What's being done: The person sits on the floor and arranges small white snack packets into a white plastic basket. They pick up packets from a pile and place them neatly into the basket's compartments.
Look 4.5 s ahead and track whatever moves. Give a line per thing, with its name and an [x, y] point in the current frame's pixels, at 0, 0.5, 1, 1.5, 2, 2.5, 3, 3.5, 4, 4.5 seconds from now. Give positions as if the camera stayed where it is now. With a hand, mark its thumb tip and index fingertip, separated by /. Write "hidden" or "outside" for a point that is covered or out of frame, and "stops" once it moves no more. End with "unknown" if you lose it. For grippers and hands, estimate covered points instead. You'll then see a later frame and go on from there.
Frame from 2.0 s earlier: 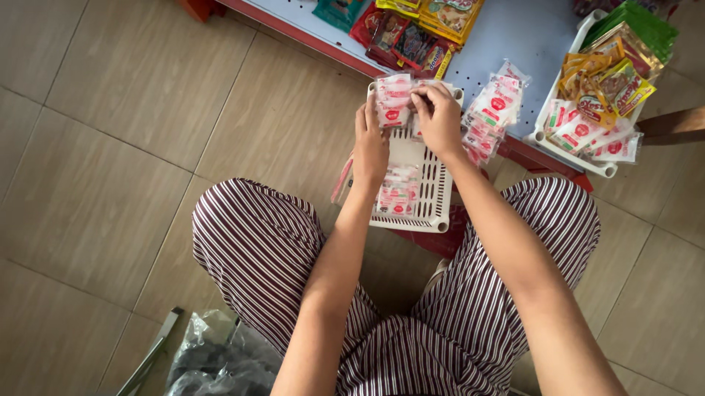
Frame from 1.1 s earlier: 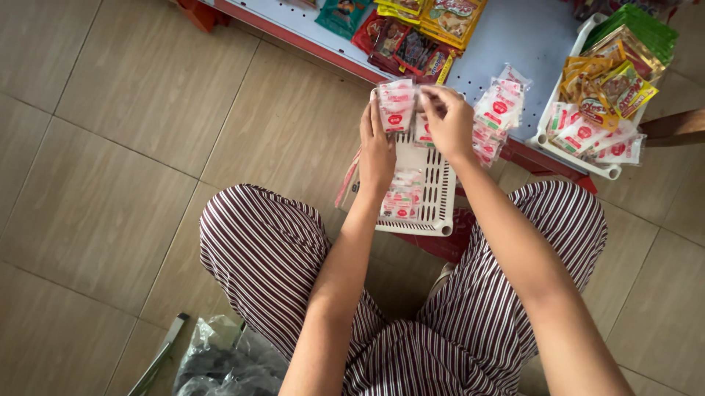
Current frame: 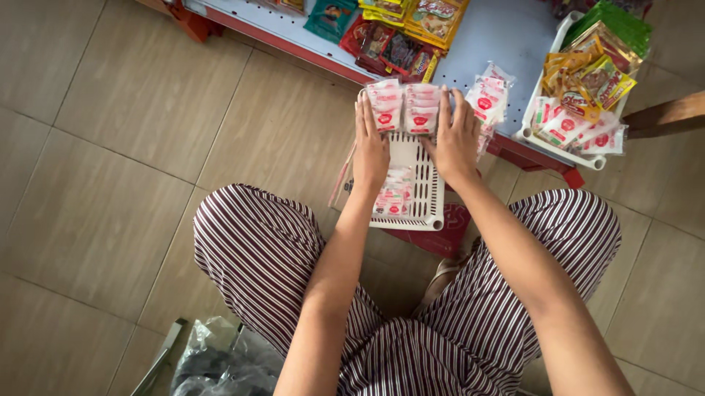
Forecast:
left hand: [386, 136]/[362, 94] [388, 139]/[363, 95] [390, 135]/[362, 95] [389, 137]/[359, 95] [387, 131]/[368, 99] [353, 159]/[348, 142] [359, 153]/[363, 142] [373, 152]/[384, 150] [393, 164]/[395, 155] [402, 178]/[394, 150]
right hand: [423, 141]/[447, 89] [416, 138]/[426, 95] [421, 136]/[430, 88] [415, 141]/[432, 84] [425, 140]/[436, 88] [424, 180]/[412, 171] [400, 191]/[404, 180] [405, 198]/[400, 185] [416, 171]/[415, 156] [422, 167]/[420, 163]

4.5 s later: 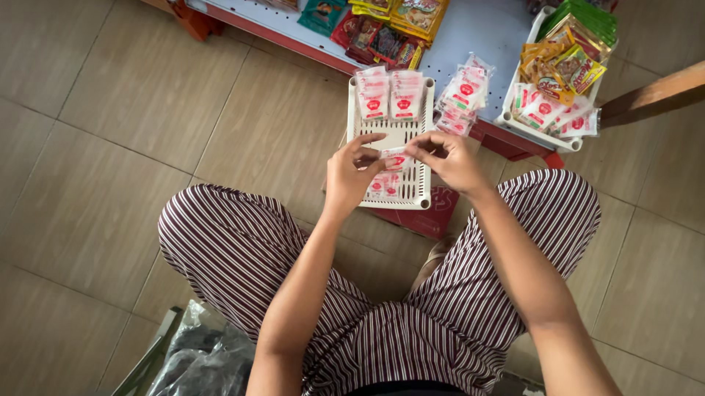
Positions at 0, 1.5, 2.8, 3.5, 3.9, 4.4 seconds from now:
white packet with red logo: [395, 161] [409, 112] stops
white packet with red logo: hidden hidden [382, 168] [382, 168] [387, 162] [393, 139]
left hand: [389, 163]/[381, 136] [376, 142]/[371, 132] [369, 142]/[365, 135] [370, 142]/[365, 134] [367, 143]/[363, 134] [362, 139]/[383, 151]
right hand: [409, 152]/[407, 148] [406, 127]/[428, 94] [410, 155]/[404, 140] [391, 167]/[391, 153] [395, 165]/[400, 156] [412, 146]/[413, 140]

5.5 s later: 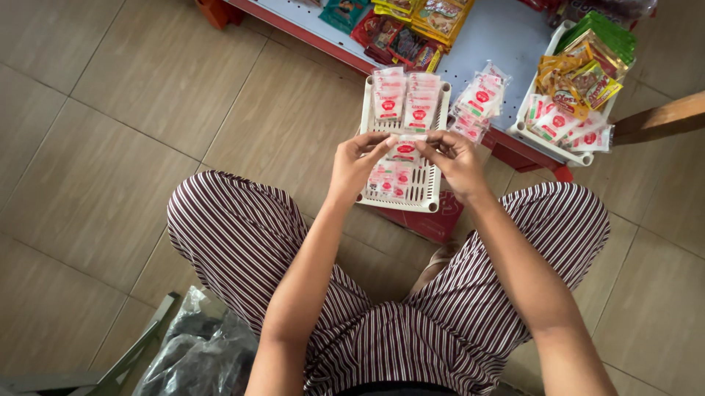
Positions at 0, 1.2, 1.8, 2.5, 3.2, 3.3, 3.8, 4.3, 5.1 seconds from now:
white packet with red logo: [405, 150] [393, 111] [388, 115] stops
white packet with red logo: hidden [405, 171] [405, 171] [405, 171] [402, 179] [401, 176] [412, 156] [409, 152] [422, 122]
left hand: [392, 142]/[392, 138] [354, 125]/[375, 128] [352, 123]/[376, 127] [354, 123]/[380, 129] [351, 126]/[380, 130] [352, 127]/[377, 130] [398, 152]/[401, 143] [405, 162]/[395, 152] [385, 140]/[381, 131]
right hand: [420, 148]/[421, 140] [403, 109]/[403, 107] [398, 125]/[407, 90] [414, 137]/[425, 97] [403, 193]/[400, 152] [405, 187]/[401, 156] [419, 164]/[411, 154] [430, 148]/[425, 147] [432, 114]/[431, 117]

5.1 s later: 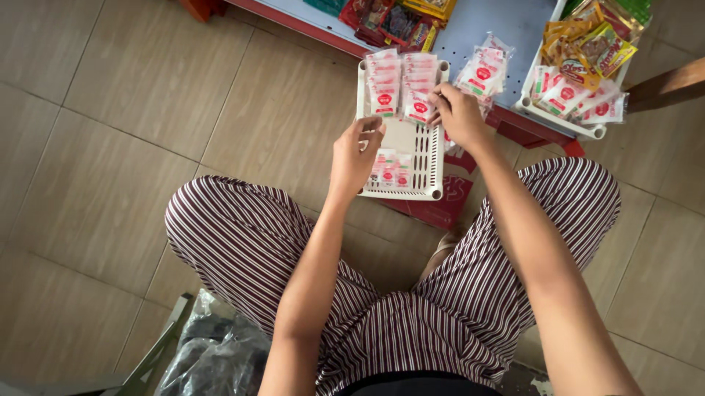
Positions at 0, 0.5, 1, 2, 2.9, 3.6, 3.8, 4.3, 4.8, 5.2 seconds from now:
white packet with red logo: [386, 169] [386, 169] [386, 169] [386, 169] [391, 140] [401, 129] [407, 119] [384, 115] [385, 108] [381, 112]
left hand: [382, 130]/[378, 120] [383, 130]/[378, 122] [384, 132]/[379, 122] [371, 123]/[372, 116] [377, 133]/[385, 133] [395, 141]/[380, 123] [385, 133]/[375, 112] [371, 123]/[373, 122] [361, 120]/[370, 119] [361, 118]/[373, 114]
right hand: [431, 97]/[429, 99] [416, 120]/[431, 78] [412, 116]/[425, 96] [393, 172]/[395, 143] [422, 144]/[414, 131] [413, 140]/[412, 136] [409, 133]/[410, 123] [391, 122]/[402, 116] [390, 118]/[411, 104] [400, 124]/[407, 113]

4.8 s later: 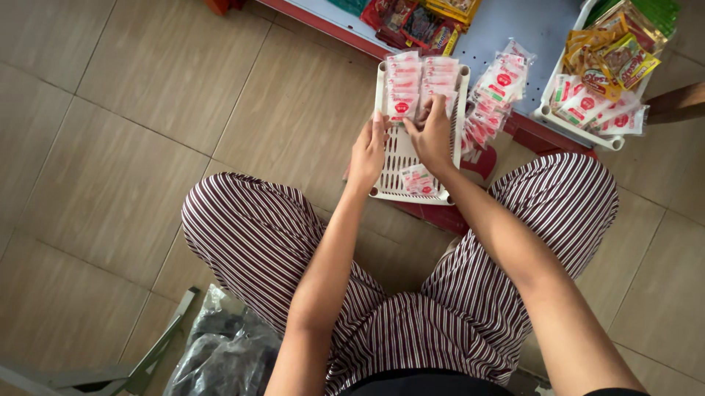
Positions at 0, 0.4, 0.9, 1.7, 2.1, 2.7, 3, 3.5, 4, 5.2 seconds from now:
white packet with red logo: [418, 179] [418, 179] [412, 179] [409, 145] [409, 144] [459, 105] [429, 111] [432, 113] [442, 107] [444, 106]
left hand: [377, 119]/[384, 118] [377, 118]/[388, 113] [372, 116]/[389, 115] [394, 127]/[408, 125] [399, 131]/[403, 124] [386, 122]/[389, 117] [386, 123]/[392, 121] [388, 126]/[395, 126] [400, 141]/[394, 127] [405, 132]/[397, 113]
right hand: [404, 118]/[427, 105] [415, 125]/[422, 114] [415, 184]/[407, 158] [417, 169]/[414, 152] [426, 153]/[428, 126] [463, 113]/[469, 109] [434, 118]/[444, 109] [438, 124]/[443, 113] [427, 126]/[441, 109] [431, 133]/[437, 116]

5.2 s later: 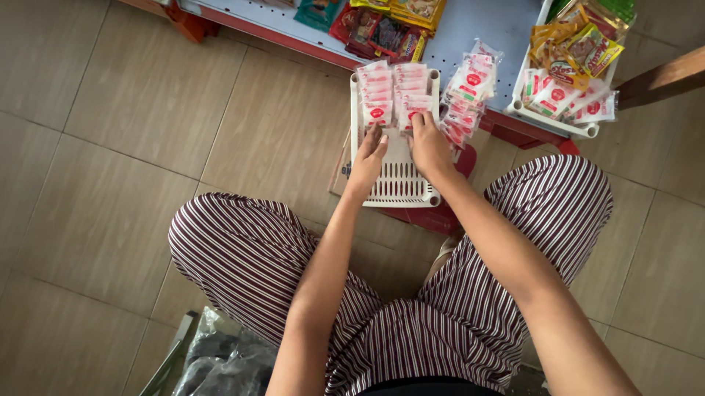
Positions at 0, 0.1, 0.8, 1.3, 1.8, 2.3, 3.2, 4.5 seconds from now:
small bunch of white packets with red logos: hidden hidden [457, 120] [457, 120] [457, 120] [455, 120] [451, 125] [324, 106]
left hand: [385, 139]/[377, 121] [385, 139]/[377, 121] [384, 138]/[373, 119] [383, 138]/[374, 121] [389, 137]/[386, 120] [401, 140]/[404, 127] [401, 133]/[412, 126] [318, 112]/[319, 116]
right hand: [411, 138]/[414, 121] [410, 139]/[413, 122] [411, 145]/[408, 141] [412, 151]/[407, 141] [423, 140]/[415, 125] [464, 128]/[466, 111] [466, 128]/[468, 104] [382, 119]/[398, 98]

